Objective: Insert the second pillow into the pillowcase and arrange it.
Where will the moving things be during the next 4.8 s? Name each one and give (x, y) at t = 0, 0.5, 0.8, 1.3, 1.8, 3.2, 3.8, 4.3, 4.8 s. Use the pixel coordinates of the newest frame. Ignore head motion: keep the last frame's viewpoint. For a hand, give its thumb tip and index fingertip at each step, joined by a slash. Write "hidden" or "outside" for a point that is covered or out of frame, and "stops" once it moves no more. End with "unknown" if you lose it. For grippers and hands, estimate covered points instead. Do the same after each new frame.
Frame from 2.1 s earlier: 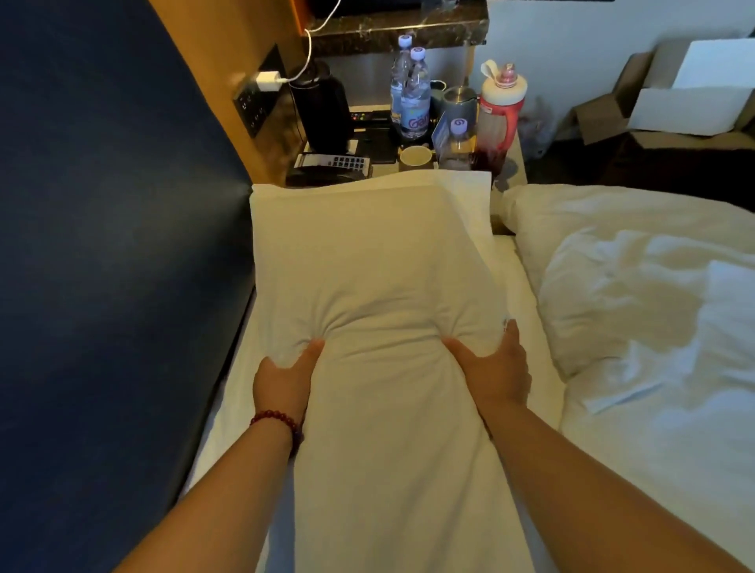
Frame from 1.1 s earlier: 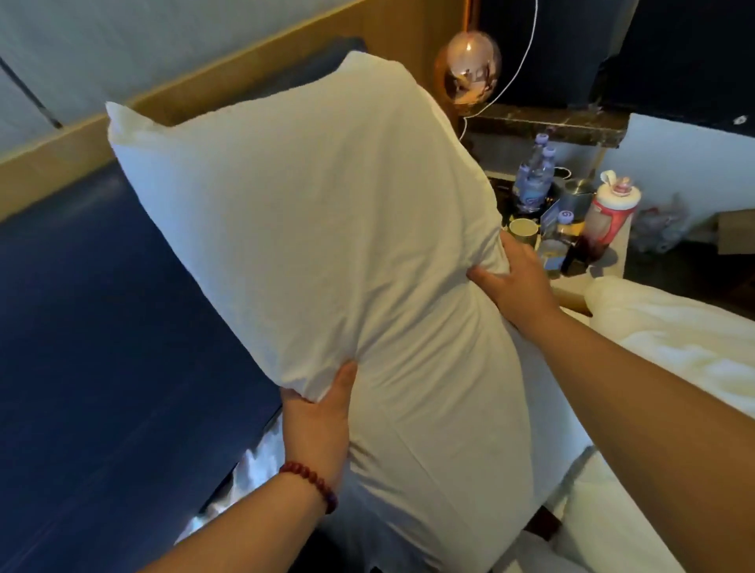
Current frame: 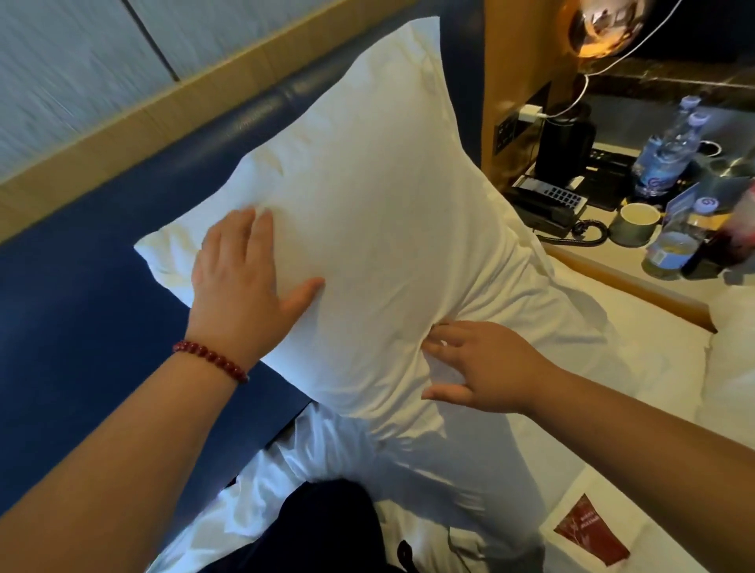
white pillow: (413, 301) (430, 324) (430, 320) (435, 325) (431, 337) (427, 340) (420, 348) (414, 357) (413, 359)
left hand: (316, 279)/(262, 218) (367, 300)/(338, 274) (385, 313)/(358, 286) (382, 316)/(357, 271) (394, 336)/(380, 278) (496, 438)/(507, 398) (430, 470)/(437, 454) (385, 453)/(387, 454) (366, 441)/(367, 445)
right hand: (421, 387)/(417, 339) (416, 401)/(417, 349) (398, 376)/(408, 340) (430, 339)/(445, 310) (500, 413)/(542, 392) (555, 493)/(550, 511) (524, 538)/(524, 546) outside (426, 494)/(421, 489)

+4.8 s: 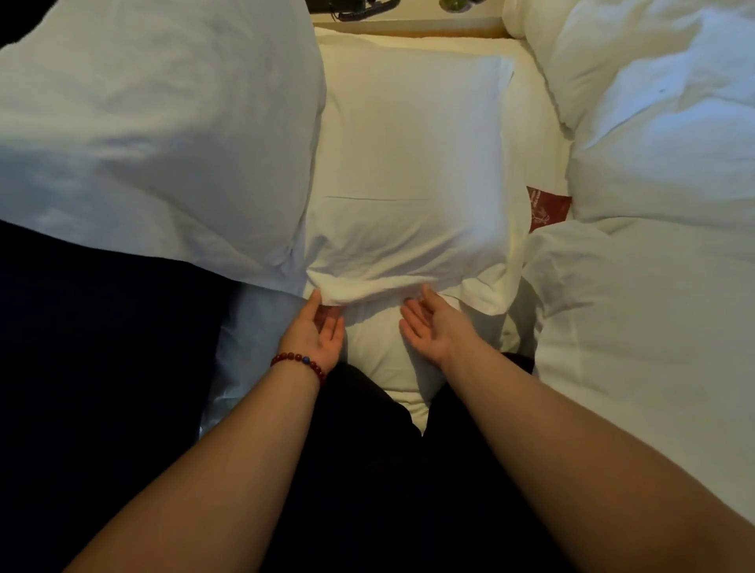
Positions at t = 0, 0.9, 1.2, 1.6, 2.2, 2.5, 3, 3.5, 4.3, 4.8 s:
white pillow: (316, 160) (313, 174) (311, 168) (310, 170) (290, 55) (274, 47) (278, 36) (280, 6) (306, 22) (312, 20)
left hand: (326, 290)/(330, 293) (253, 275)/(251, 279) (252, 280)/(243, 275) (235, 279)/(236, 273) (15, 136)/(77, 150) outside/(61, 181) outside/(78, 209) outside outside outside
right hand: (416, 286)/(404, 295) (352, 287)/(352, 292) (351, 275)/(344, 278) (353, 314)/(345, 316) (196, 46)/(164, 45) (99, 133)/(71, 120) outside outside outside outside

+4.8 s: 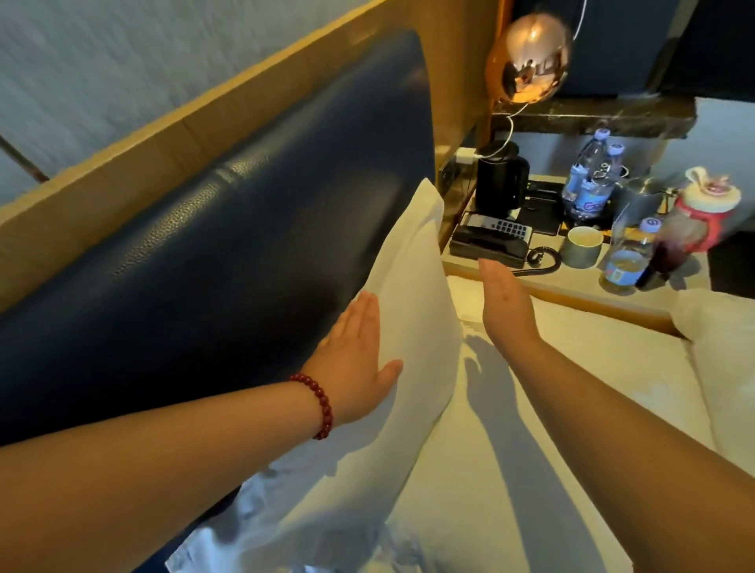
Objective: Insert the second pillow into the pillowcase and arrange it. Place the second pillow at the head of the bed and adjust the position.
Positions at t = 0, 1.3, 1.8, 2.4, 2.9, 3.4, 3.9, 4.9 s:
white pillow: (446, 408) (433, 417) (432, 411) (437, 418) (428, 434) stops
left hand: (405, 357)/(375, 291) (503, 393)/(480, 354) (506, 402)/(485, 363) (512, 407)/(486, 366) (522, 416)/(496, 378) (499, 474)/(482, 427) (491, 571)/(481, 511) outside
right hand: (488, 272)/(484, 259) (483, 336)/(492, 313) (504, 312)/(501, 322) (563, 354)/(579, 367) (621, 436)/(627, 407) (521, 502)/(514, 457) (518, 542)/(529, 498) outside

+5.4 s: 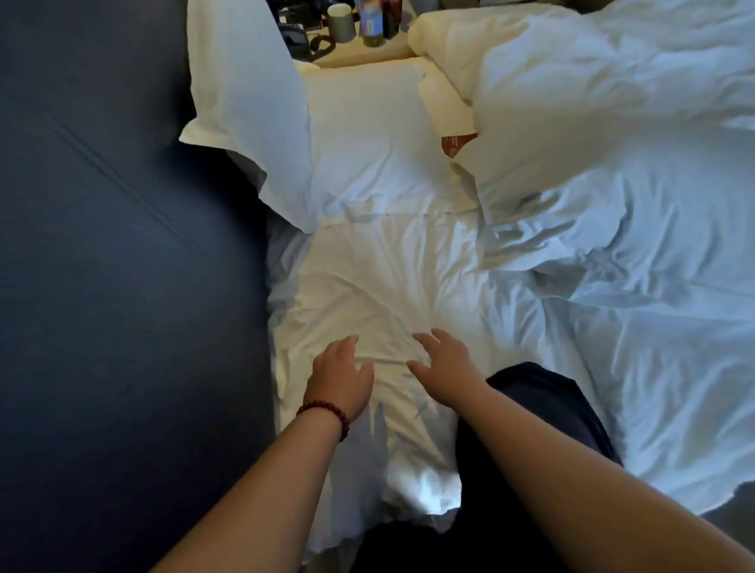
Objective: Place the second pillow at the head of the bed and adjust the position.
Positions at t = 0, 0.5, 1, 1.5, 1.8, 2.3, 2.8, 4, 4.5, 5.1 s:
white pillow: (637, 213) (637, 213) (637, 213) (637, 213) (637, 213) (637, 213) (635, 229) (710, 524) outside outside
left hand: (366, 357)/(354, 333) (424, 484)/(397, 457) (564, 474)/(540, 454) (635, 367)/(625, 359) (740, 289)/(696, 283) outside/(662, 250) (695, 192)/(624, 276) outside unknown
right hand: (409, 359)/(416, 332) (456, 450)/(451, 427) (600, 426)/(578, 422) (698, 319)/(674, 315) outside (743, 145)/(690, 129) (680, 129)/(621, 139) outside/(675, 368) outside outside

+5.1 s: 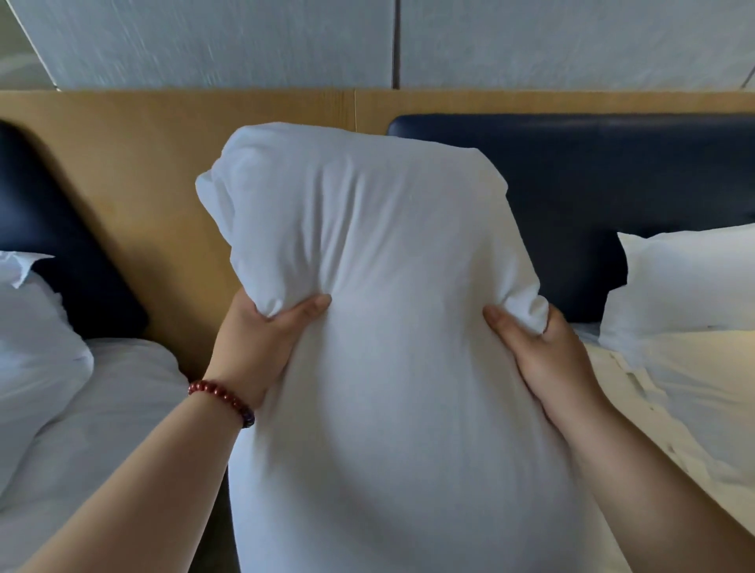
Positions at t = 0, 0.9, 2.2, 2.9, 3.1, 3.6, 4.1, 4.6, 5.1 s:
white pillow: (407, 366) (601, 335) (537, 342) (531, 349) (540, 351) (534, 347) (541, 346) stops
left hand: (326, 296)/(303, 267) (543, 271)/(509, 259) (541, 346)/(533, 340) (522, 355)/(504, 345) (557, 389)/(535, 358) (556, 371)/(528, 347) (629, 354)/(613, 323) (620, 358)/(606, 327) (626, 364)/(608, 335)
right hand: (486, 307)/(499, 297) (679, 292)/(680, 292) (557, 355)/(538, 337) (564, 352)/(565, 347) (575, 388)/(554, 362) (619, 355)/(609, 354) (628, 337)/(610, 339) (612, 332)/(609, 337) (616, 357)/(600, 372)

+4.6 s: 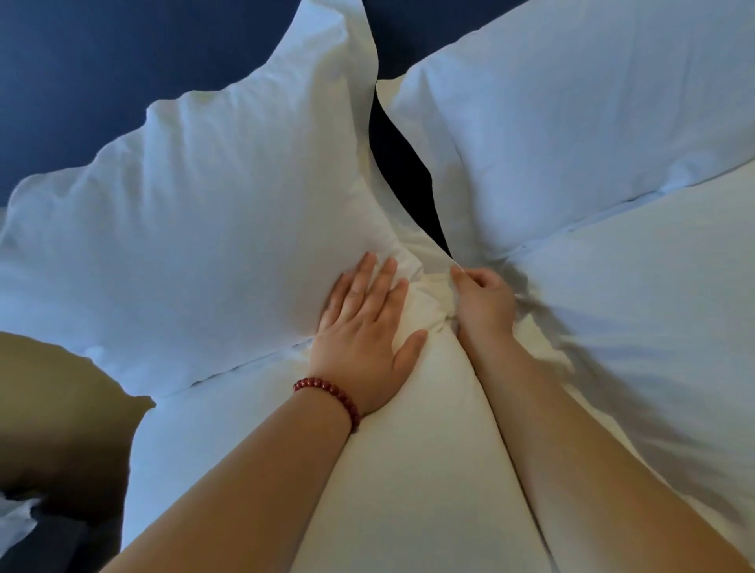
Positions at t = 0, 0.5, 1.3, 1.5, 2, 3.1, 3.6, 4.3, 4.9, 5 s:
white pillow: (283, 348) (287, 349) (273, 359) (273, 363) (239, 405) (208, 427) (185, 460) (183, 430) (191, 408) (198, 399)
left hand: (423, 322)/(400, 267) (432, 332)/(409, 281) (498, 503)/(449, 388) (492, 540)/(444, 417) outside outside outside outside outside outside
right hand: (455, 267)/(452, 278) (449, 315)/(449, 346) (551, 400)/(552, 436) (566, 447)/(584, 478) outside outside outside outside outside outside/(142, 572)

